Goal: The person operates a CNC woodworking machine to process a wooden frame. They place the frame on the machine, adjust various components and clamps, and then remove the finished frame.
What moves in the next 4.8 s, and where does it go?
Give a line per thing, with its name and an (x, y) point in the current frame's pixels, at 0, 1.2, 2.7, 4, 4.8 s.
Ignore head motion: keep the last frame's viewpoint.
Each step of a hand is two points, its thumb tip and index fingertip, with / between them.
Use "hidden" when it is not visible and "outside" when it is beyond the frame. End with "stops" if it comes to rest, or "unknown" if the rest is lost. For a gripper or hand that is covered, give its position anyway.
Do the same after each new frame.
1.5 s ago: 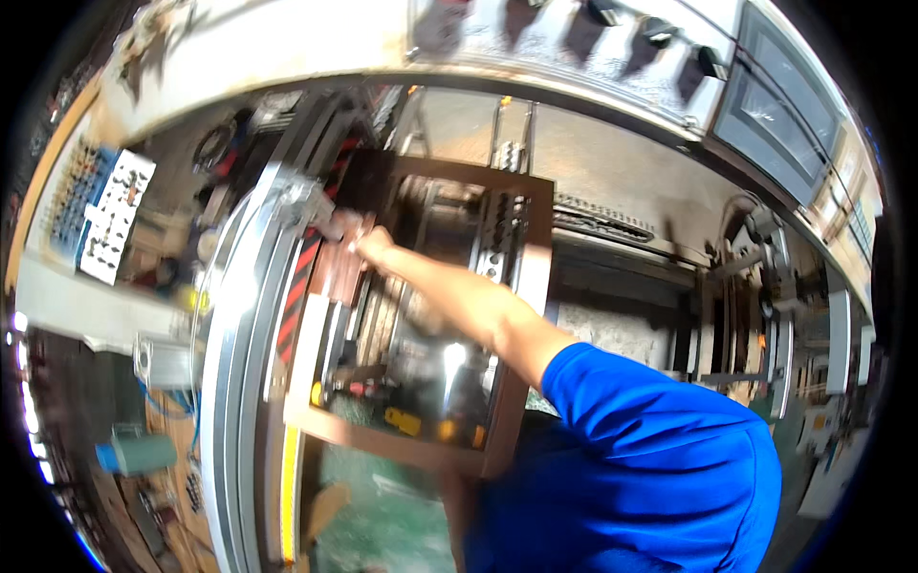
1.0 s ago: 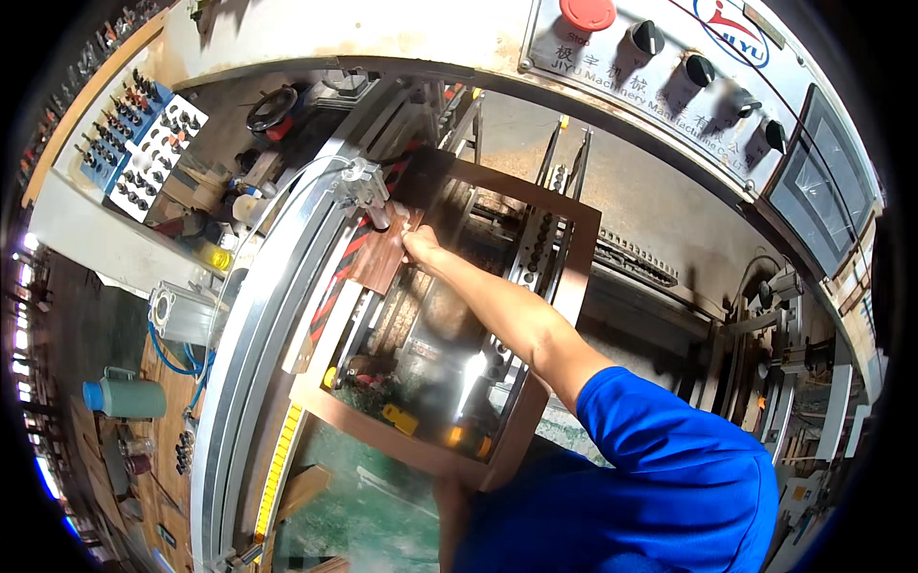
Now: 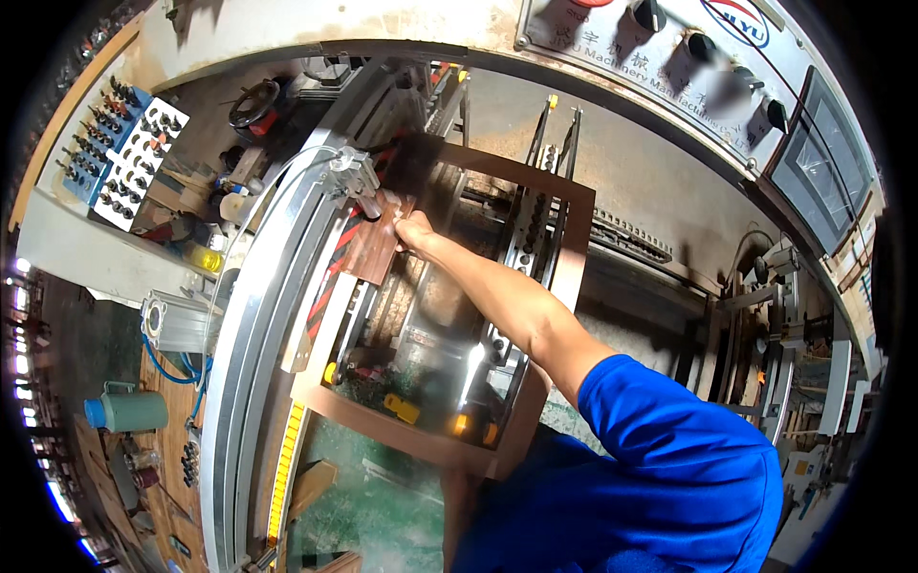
large rectangular wooden frame: (443, 309) (440, 319) (434, 414) outside outside
small dark brown board: (377, 241) (393, 248) (552, 206) stops
left hand: (463, 458)/(464, 450) (461, 463)/(462, 456) (421, 554)/(437, 540) outside unknown
right hand: (393, 215)/(393, 230) (414, 225)/(417, 237) (452, 259)/(465, 245) outside outside

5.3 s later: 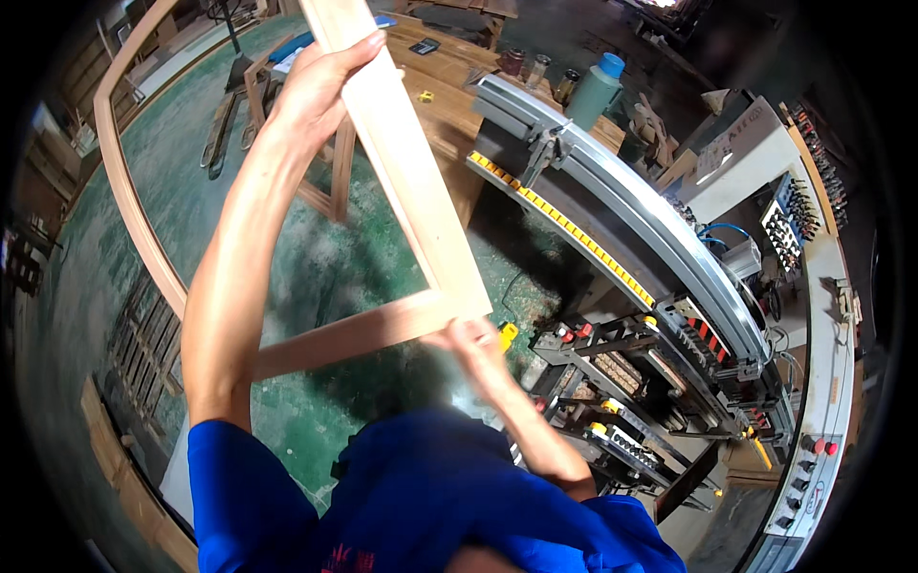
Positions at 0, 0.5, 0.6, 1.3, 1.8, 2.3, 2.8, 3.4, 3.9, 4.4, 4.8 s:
large rectangular wooden frame: (273, 193) (242, 209) (244, 211) (257, 236) (253, 246) (238, 267) (241, 271) (254, 249) (258, 209) (238, 168) (234, 137)
left hand: (380, 40)/(382, 41) (390, 87)/(389, 82) (386, 92)/(386, 90) (379, 132)/(379, 134) (359, 151)/(361, 154) (334, 171)/(333, 165) (319, 184)/(324, 183) (329, 175)/(331, 175) (312, 162)/(312, 164) (273, 139)/(276, 144) (278, 111)/(282, 114)
right hand: (454, 322)/(441, 305) (410, 264)/(400, 262) (405, 266)/(393, 269) (424, 282)/(395, 297) (413, 294)/(386, 313) (385, 301)/(365, 319) (366, 305)/(354, 318) (366, 276)/(356, 293) (362, 250)/(358, 265) (302, 196)/(315, 208) (280, 158)/(292, 169)

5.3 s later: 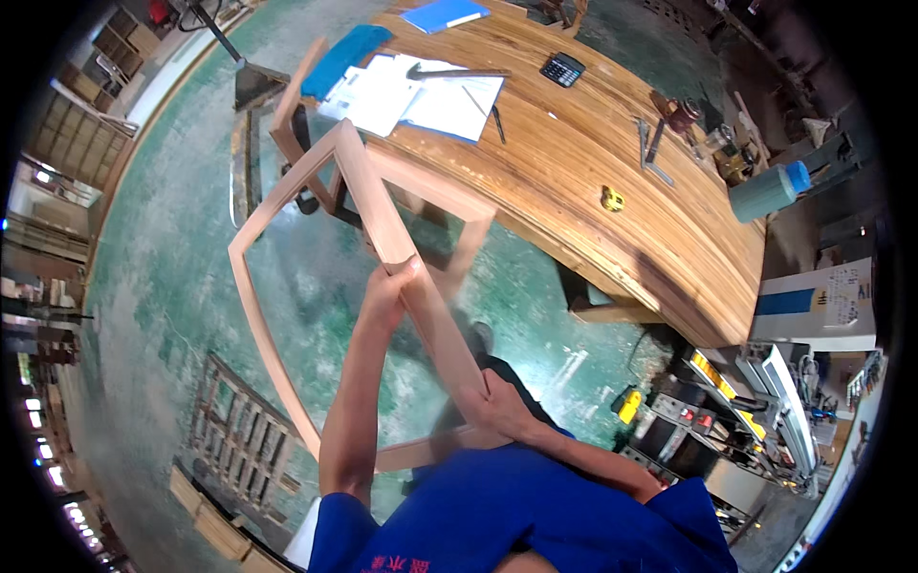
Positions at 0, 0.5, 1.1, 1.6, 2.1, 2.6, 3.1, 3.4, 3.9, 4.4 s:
large rectangular wooden frame: (349, 315) (282, 221) (270, 154) (279, 160) (279, 159) (289, 177) (285, 185) (288, 177) (332, 139) (333, 161)
left hand: (413, 258)/(417, 254) (331, 178)/(335, 178) (320, 147)/(321, 150) (327, 158)/(328, 161) (328, 161)/(328, 162) (229, 210)/(211, 211) (217, 232)/(209, 237) (209, 220)/(199, 225) (232, 149)/(227, 147) (244, 142)/(243, 135)
right hand: (467, 391)/(480, 390) (388, 287)/(403, 292) (312, 239)/(324, 252) (314, 252)/(322, 263) (312, 247)/(321, 257) (316, 236)/(328, 246) (339, 196)/(342, 223) (373, 199)/(358, 230) (429, 247)/(384, 239) (405, 294)/(366, 279)

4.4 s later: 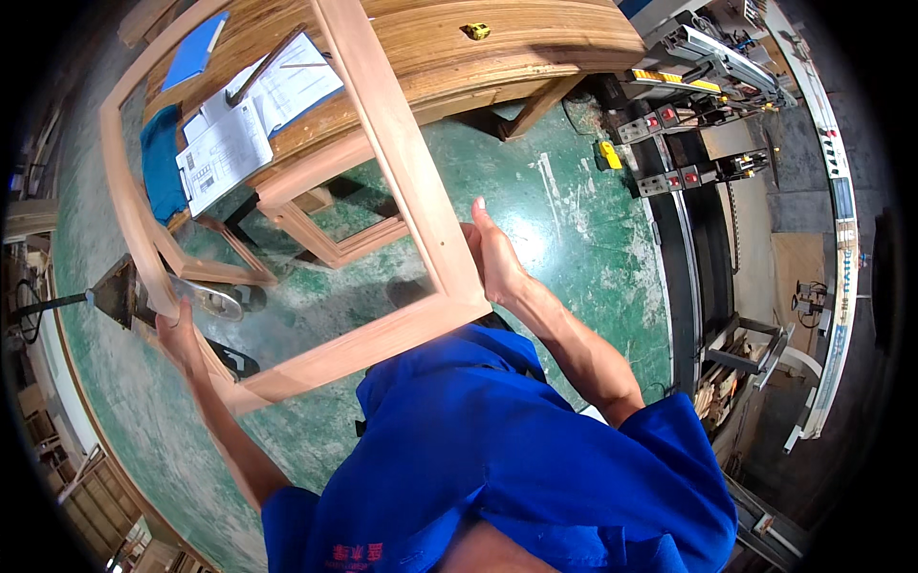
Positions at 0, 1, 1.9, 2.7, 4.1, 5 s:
large rectangular wooden frame: (287, 193) (429, 156) (425, 162) (396, 164) (403, 160) (405, 162)
left hand: (182, 298)/(171, 298) (272, 263)/(249, 277) (273, 240)/(250, 248) (262, 280)/(238, 288) (265, 265)/(241, 274) (266, 267)/(245, 277)
right hand: (480, 200)/(429, 234) (596, 192)/(552, 215) (584, 215)/(544, 232) (572, 197)/(535, 219) stops

